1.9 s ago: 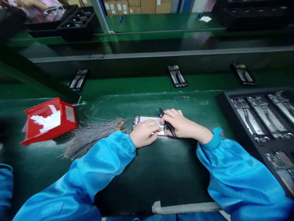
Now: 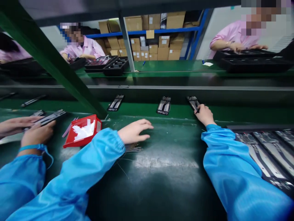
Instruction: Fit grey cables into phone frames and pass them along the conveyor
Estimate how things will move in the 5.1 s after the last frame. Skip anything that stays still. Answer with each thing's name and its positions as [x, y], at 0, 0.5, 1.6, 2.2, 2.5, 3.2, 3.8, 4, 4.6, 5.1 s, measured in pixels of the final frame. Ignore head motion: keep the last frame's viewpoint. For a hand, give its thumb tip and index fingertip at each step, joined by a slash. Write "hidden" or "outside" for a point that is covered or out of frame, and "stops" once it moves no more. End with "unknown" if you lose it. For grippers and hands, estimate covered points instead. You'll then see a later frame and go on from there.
black phone frame with silver inside: [195, 104] [183, 121] [178, 140] [179, 139] [179, 139] [184, 141] [174, 144] [174, 143] [177, 141] [177, 141]
black tweezers: [198, 110] [190, 130] [178, 141] [178, 141] [178, 141] [188, 142] [201, 154] [200, 159] [202, 156] [203, 156]
thin grey cable: hidden [132, 140] hidden hidden hidden [156, 143] [160, 149] [163, 149] [165, 150] [165, 150]
left hand: [149, 136]/[155, 128] [136, 140]/[135, 140] [163, 145]/[162, 147] [163, 145]/[160, 147] [163, 145]/[160, 148] [158, 144]/[158, 145] [172, 161]/[172, 161] [178, 158]/[176, 159] [180, 157]/[176, 159] [180, 157]/[176, 159]
right hand: [195, 111]/[198, 108] [186, 132]/[191, 129] [171, 142]/[169, 141] [171, 143]/[169, 142] [170, 144]/[169, 143] [182, 142]/[180, 142] [191, 154]/[189, 152] [190, 158]/[189, 157] stops

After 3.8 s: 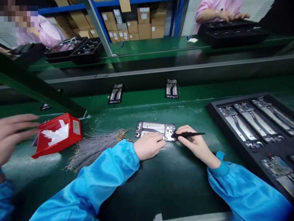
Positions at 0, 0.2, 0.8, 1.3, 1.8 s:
left hand: [162, 146]/[162, 146] [167, 142]/[166, 143] [169, 141]/[166, 143] stops

